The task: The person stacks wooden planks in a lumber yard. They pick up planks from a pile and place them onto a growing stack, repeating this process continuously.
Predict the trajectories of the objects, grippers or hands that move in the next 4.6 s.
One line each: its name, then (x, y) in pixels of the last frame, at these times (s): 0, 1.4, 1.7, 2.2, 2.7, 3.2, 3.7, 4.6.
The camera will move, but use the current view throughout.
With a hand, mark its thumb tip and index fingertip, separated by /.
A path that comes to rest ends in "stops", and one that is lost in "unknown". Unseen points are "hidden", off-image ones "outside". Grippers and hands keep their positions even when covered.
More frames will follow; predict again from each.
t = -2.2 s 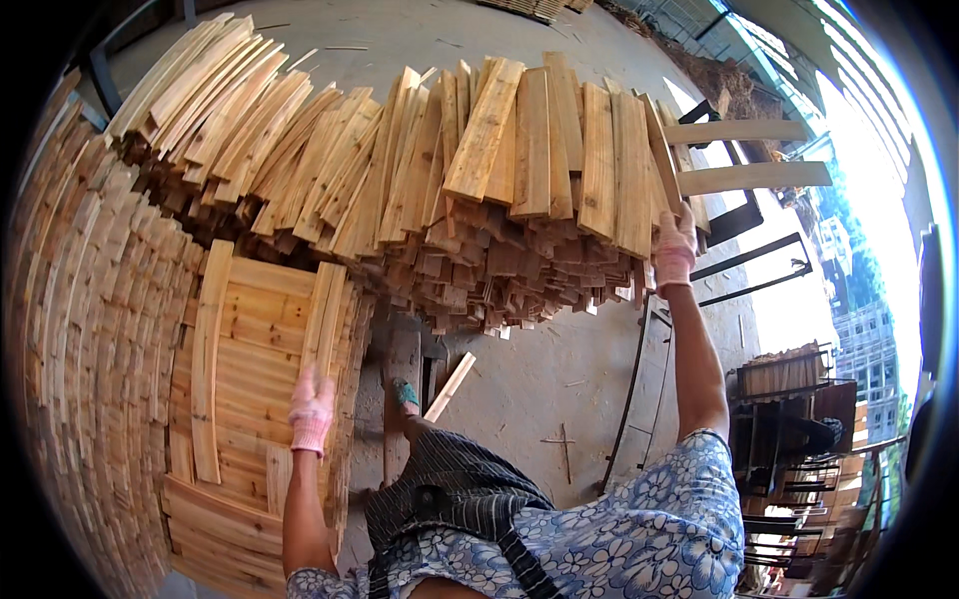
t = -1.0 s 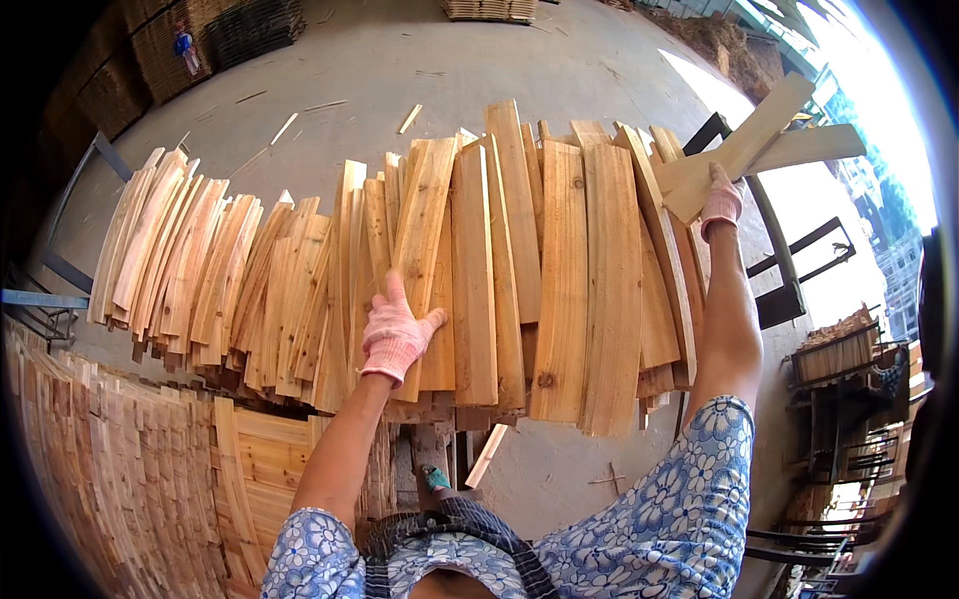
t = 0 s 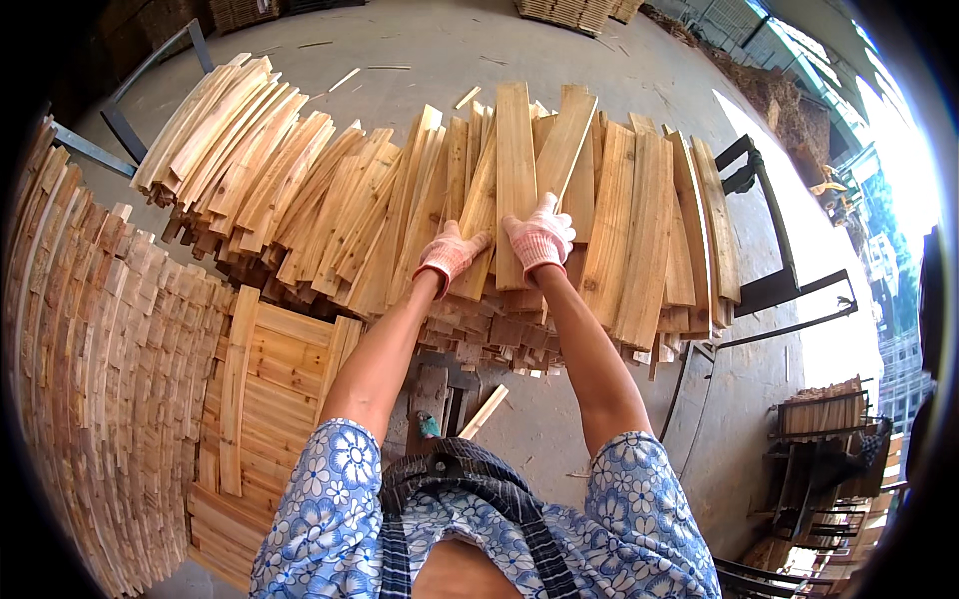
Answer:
pale wide plank: (514, 183) (328, 435) (254, 464) (259, 429) (287, 375) (286, 357) (254, 480) (251, 508)
tan wooden plank: (560, 150) (352, 346) (240, 391) (246, 381) (293, 328) (300, 320) (300, 377) (300, 377)
bunch of knotty planks: (479, 202) (342, 456) (299, 481) (281, 447) (261, 417) (287, 396) (261, 550) (262, 538)
reddish plank: hidden hidden hidden (221, 464) (231, 468) (231, 468) (231, 468) (260, 457)
left hand: (489, 235)/(449, 224) (357, 469)/(329, 420) (307, 477)/(278, 462) (314, 457)/(295, 477) (317, 425)/(278, 431) (320, 399)/(309, 413) (290, 556)/(281, 569) (306, 542)/(291, 556)
right hand: (510, 220)/(553, 200) (375, 432)/(405, 379) (294, 444)/(296, 391) (300, 424)/(286, 372) (325, 373)/(312, 333) (321, 366)/(305, 324) (283, 481)/(267, 451) (277, 454)/(270, 415)

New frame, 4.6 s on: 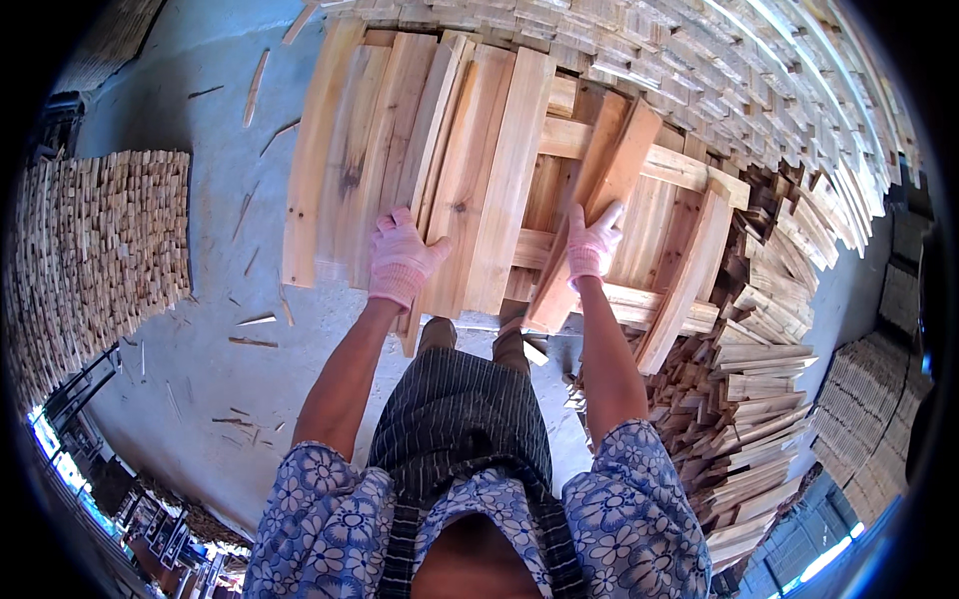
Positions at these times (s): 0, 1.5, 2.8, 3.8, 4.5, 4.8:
tan wooden plank: (686, 277) (688, 268) (581, 217) stops
bunch of knotty planks: (427, 172) (446, 186) (434, 178) (390, 179) (342, 317) (394, 317)
reddish plank: (598, 210) (462, 249) stops
small bunch of narrow planks: hidden hidden (762, 260) (491, 181) (426, 82) (402, 69)
left hand: (437, 246)/(395, 214) (447, 237)/(402, 202) (454, 226)/(418, 170) (412, 230)/(365, 189) (374, 323)/(361, 305) (399, 316)/(404, 308)
right hand: (572, 208)/(622, 204) (661, 268)/(695, 252) (752, 246)/(764, 268) (456, 271)/(497, 228) (471, 125)/(449, 80) (470, 93)/(440, 59)

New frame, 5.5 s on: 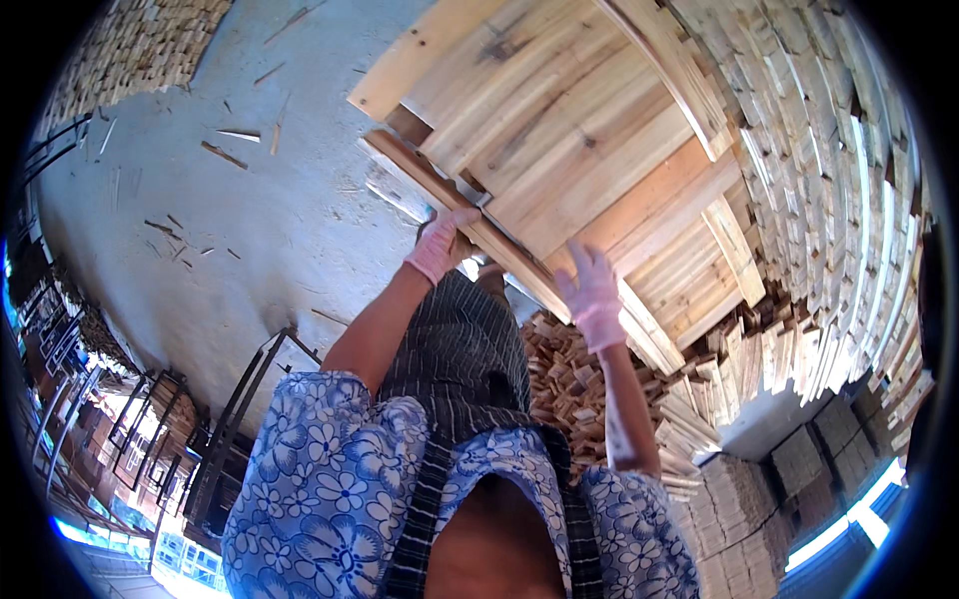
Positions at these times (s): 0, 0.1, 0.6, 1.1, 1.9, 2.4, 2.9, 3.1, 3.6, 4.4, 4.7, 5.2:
bunch of knotty planks: (468, 222) (453, 229) (498, 126) (577, 216) stops
bundle of wide planks: hidden hidden hidden (609, 556) (591, 572) (607, 561) (602, 561) (587, 551) (622, 563) (702, 278) (684, 254) (664, 267)
bunch of golden knotted planks: hidden hidden hidden hidden (604, 542) (628, 532) (615, 514) (605, 503) (630, 504) (576, 186) (550, 175) (535, 58)
left hand: (474, 212)/(478, 198) (468, 236)/(473, 223) (480, 200)/(473, 154) (599, 290)/(627, 269) (579, 537)/(611, 516) (616, 531)/(623, 510) (621, 503)/(617, 490) (608, 501)/(600, 491) (623, 512)/(627, 484) (558, 229)/(576, 170) (526, 214)/(541, 149) (480, 122)/(483, 71)
right hand: (555, 274)/(569, 235) (522, 318)/(538, 264) (539, 211)/(539, 172) (560, 353)/(580, 342) (552, 541)/(545, 530) (575, 554)/(570, 534) (557, 549)/(557, 524) (568, 533)/(566, 512) (618, 550)/(623, 531) (651, 220)/(689, 257) (633, 205)/(688, 239) (643, 222)/(674, 239)

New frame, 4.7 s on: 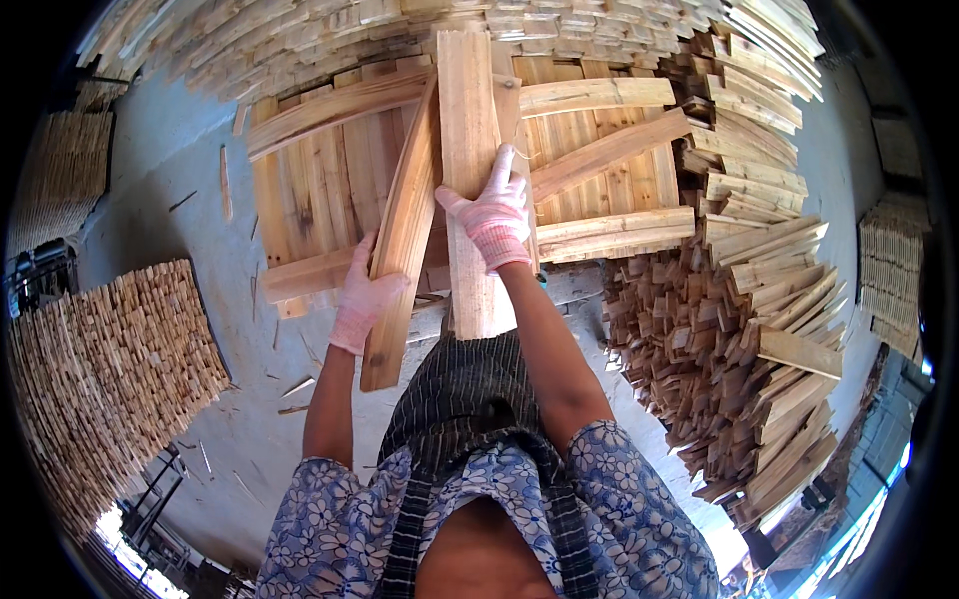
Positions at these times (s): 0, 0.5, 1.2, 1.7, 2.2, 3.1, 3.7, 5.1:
bundle of wide planks: (474, 180) (499, 199) (713, 241) (614, 171) (522, 156) (564, 154) stops
bunch of golden knotted planks: (402, 240) (325, 197) (337, 207) (337, 207) (337, 207) (337, 207) (337, 207) (589, 190)
left hand: (403, 280)/(375, 237) (339, 261)/(303, 242) (613, 195)/(598, 155) (496, 269)/(436, 249) (550, 258)/(518, 215) (631, 191)/(598, 148) (531, 180)/(497, 147) (632, 200)/(601, 156)
right hand: (445, 193)/(521, 149) (480, 186)/(535, 158) (712, 222)/(737, 218) (603, 159)/(624, 143) (549, 131)/(561, 120) (629, 126)/(621, 128) (601, 124)/(618, 104) (642, 141)/(645, 135)

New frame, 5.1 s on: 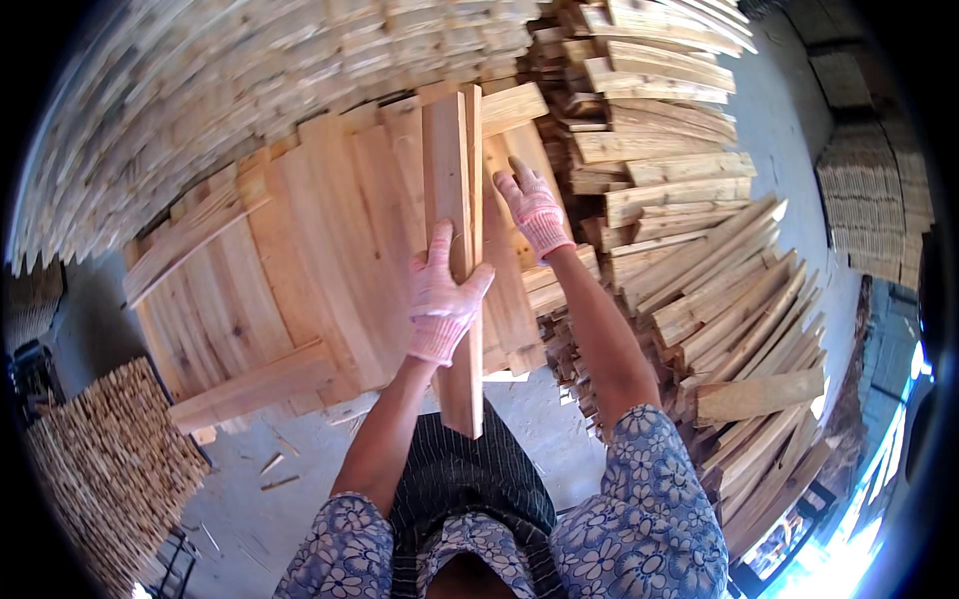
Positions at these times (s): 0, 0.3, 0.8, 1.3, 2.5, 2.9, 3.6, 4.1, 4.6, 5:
bunch of golden knotted planks: (454, 255) (465, 224) (465, 224) (465, 224) (465, 224) (465, 224) hidden hidden hidden hidden
bunch of thin wooden strips: hidden hidden (693, 215) (698, 219) (497, 274) (244, 310) (223, 327) stops
broad light-brown plank: (761, 395) (761, 395) (761, 395) (759, 396) (537, 249) (560, 195) (563, 205) stops
long narrow plank: hidden hidden (733, 251) (733, 251) hidden hidden (726, 243) (732, 247) (668, 300) (622, 304)
left hand: (486, 271)/(436, 226) (501, 237)/(477, 195) (639, 230)/(640, 175) (640, 241)/(639, 211) (503, 393)/(481, 355) (303, 435)/(251, 400) (676, 275)/(667, 246) (682, 283)/(664, 257) (622, 363)/(599, 335) (582, 427)/(562, 398)
right hand: (497, 181)/(511, 166) (537, 184)/(556, 169) (511, 274)/(528, 252) (743, 360)/(777, 359) (516, 262)/(550, 215) (553, 198)/(580, 170) (541, 251)/(570, 226) (583, 378)/(584, 369) (654, 302)/(655, 307) (603, 322)/(630, 295)

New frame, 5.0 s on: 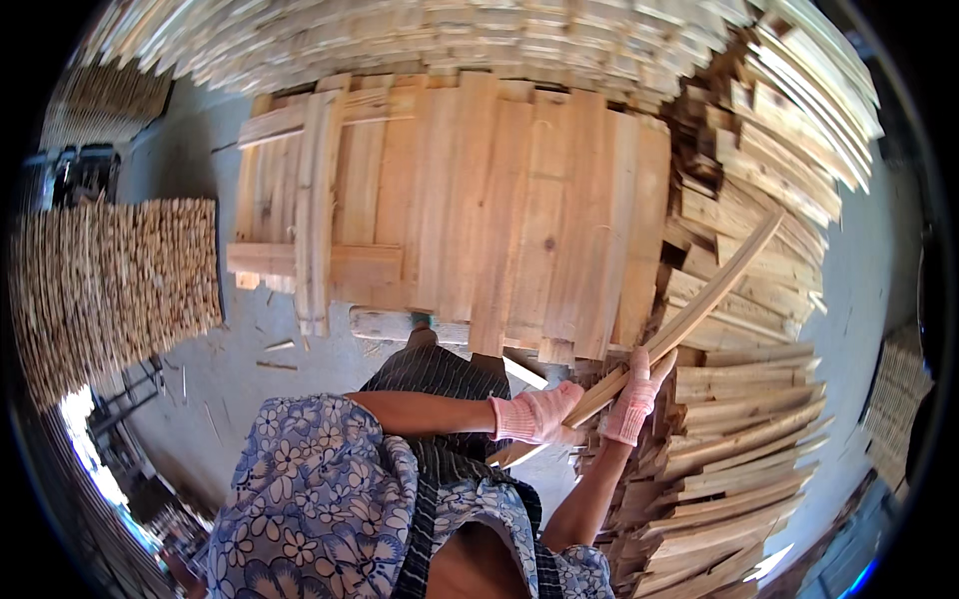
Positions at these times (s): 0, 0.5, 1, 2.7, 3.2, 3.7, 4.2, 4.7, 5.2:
bunch of thin wooden strips: (316, 210) (321, 196) (317, 183) (504, 344) (491, 322) (522, 285) (538, 275) stops
long narrow plank: (659, 341) (494, 149) (507, 131) stops
left hand: (574, 431)/(571, 398) (348, 196)/(300, 172) (336, 183)/(299, 151) (493, 341)/(508, 336) (514, 391)/(511, 360) (359, 278)/(368, 235) (365, 253)/(374, 222) (520, 361)/(553, 329) (679, 520)/(713, 461)
right hand: (637, 349)/(669, 344) (565, 198)/(538, 154) (567, 158)/(526, 127) (661, 215)/(683, 207) (552, 377)/(528, 330) (591, 313)/(556, 286) (560, 322)/(543, 285) (600, 574)/(621, 578) (666, 528)/(648, 502)

